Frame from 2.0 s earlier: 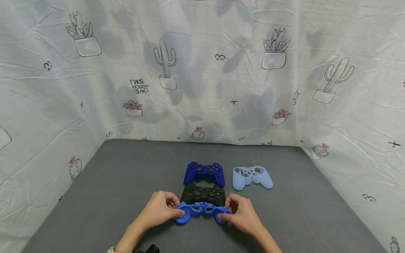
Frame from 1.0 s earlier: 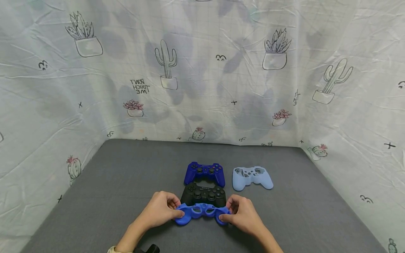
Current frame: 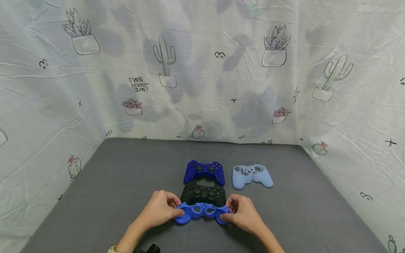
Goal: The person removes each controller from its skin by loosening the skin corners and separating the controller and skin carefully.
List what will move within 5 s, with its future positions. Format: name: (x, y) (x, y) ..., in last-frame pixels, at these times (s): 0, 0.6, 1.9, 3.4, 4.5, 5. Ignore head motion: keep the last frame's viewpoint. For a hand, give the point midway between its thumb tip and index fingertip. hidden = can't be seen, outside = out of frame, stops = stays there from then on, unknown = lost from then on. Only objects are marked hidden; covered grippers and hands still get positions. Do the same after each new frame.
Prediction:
left hand: (181, 214) (182, 213) (185, 214) (190, 211) (189, 207) (188, 204)

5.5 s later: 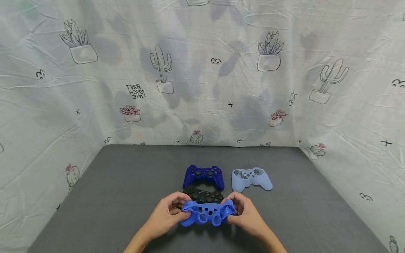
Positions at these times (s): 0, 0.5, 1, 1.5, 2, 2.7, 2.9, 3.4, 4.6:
bright blue silicone controller skin: (208, 212) (207, 212) (207, 211) (208, 209) (207, 208) (206, 205) (206, 204) (206, 201) (208, 200)
left hand: (188, 209) (189, 209) (186, 212) (187, 210) (187, 203) (187, 200) (187, 200) stops
right hand: (224, 215) (224, 214) (224, 211) (224, 207) (223, 207) (222, 207) (223, 203) (225, 201) (226, 202)

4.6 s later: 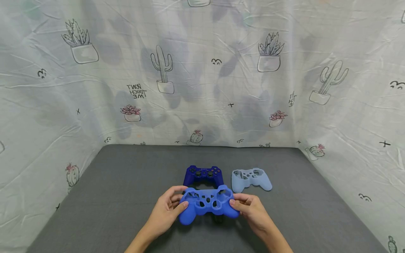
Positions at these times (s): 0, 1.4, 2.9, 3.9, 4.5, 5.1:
bright blue silicone controller skin: (208, 200) (216, 192) (258, 194) (258, 200) (258, 201) (258, 204)
left hand: (186, 197) (196, 194) (237, 199) (237, 206) (236, 205) (234, 203)
right hand: (226, 202) (235, 194) (278, 199) (276, 204) (278, 203) (279, 204)

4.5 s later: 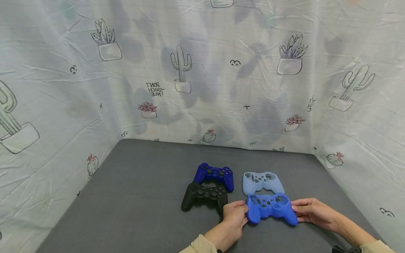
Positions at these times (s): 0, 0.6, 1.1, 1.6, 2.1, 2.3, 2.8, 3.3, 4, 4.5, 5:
left hand: (247, 208) (246, 206) (244, 204) (234, 196) (211, 189) (199, 188) (178, 184) (176, 187) (183, 190) (185, 192) (185, 193)
right hand: (290, 209) (292, 211) (293, 204) (289, 193) (277, 193) (264, 196) (238, 195) (232, 195) (224, 198) stops

